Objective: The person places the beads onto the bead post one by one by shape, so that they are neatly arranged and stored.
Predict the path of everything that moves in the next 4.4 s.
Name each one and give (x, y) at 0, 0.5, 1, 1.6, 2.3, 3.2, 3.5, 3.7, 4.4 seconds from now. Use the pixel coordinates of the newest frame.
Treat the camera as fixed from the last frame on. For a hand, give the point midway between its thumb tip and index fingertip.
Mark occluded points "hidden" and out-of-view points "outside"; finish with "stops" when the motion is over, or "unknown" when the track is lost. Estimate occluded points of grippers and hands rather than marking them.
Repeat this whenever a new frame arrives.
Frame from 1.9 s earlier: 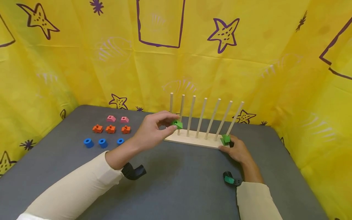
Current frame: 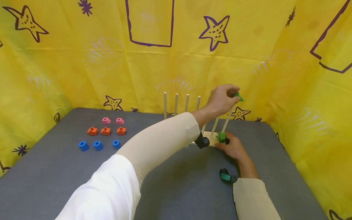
green wooden bead: (239, 98) (235, 97) (232, 104) (227, 115) (223, 125) (222, 132) stops
left hand: (240, 94) (239, 92) (235, 99) (229, 110) (224, 120) (217, 128) (214, 130) (212, 131) (167, 124)

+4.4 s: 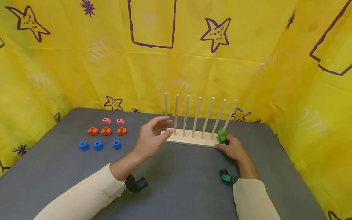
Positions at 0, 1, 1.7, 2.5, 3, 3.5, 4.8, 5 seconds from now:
blue cylindrical bead: (84, 146) (84, 146) (84, 146) (83, 145) (89, 129) (116, 109) (202, 91) (208, 91)
left hand: (169, 125) (98, 122) (75, 134) (81, 143) (87, 127) (114, 108) (203, 89) (210, 89)

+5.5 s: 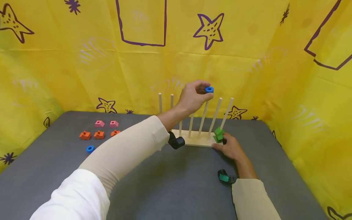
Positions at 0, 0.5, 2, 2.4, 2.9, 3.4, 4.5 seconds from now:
blue cylindrical bead: (210, 90) (209, 95) (203, 117) (202, 122) (200, 129) (200, 132) (199, 136)
left hand: (211, 90) (210, 94) (203, 118) (202, 124) (199, 131) (198, 134) (185, 132)

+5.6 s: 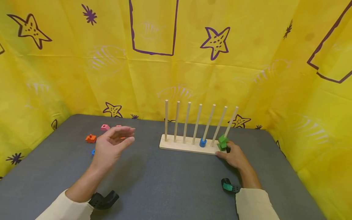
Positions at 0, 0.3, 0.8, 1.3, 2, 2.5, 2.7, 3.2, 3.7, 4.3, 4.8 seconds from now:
blue cylindrical bead: (93, 153) (93, 153) (93, 153) (93, 153) (95, 151) (97, 141) (101, 134) (119, 123) (142, 113) (175, 104) (199, 98)
left hand: (129, 134) (110, 135) (89, 138) (89, 146) (93, 149) (96, 139) (100, 134) (118, 122) (141, 112) (176, 104) (200, 97)

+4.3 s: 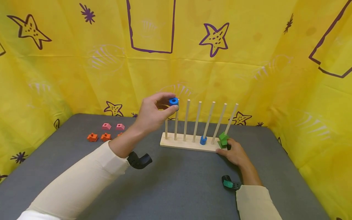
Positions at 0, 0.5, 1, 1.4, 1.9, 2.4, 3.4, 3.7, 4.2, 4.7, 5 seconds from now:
blue cylindrical bead: (174, 102) (197, 96) (214, 95) (213, 95) (214, 97) (213, 103) (209, 118) (208, 122) (207, 127) (206, 132) (205, 134)
left hand: (175, 102) (199, 95) (215, 93) (216, 95) (217, 96) (215, 101) (208, 114) (208, 120) (206, 126) (205, 131) (204, 132)

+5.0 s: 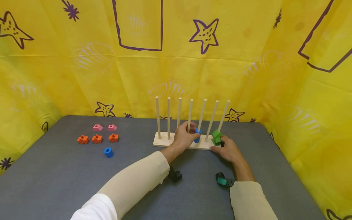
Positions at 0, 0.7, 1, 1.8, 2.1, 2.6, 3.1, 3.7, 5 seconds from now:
blue cylindrical bead: (108, 153) (108, 153) (108, 153) (108, 153) (108, 153) (108, 153) (108, 153) (106, 150) (160, 106)
left hand: (196, 131) (189, 133) (182, 136) (145, 137) (127, 137) (104, 137) (100, 144) (106, 149) (162, 105)

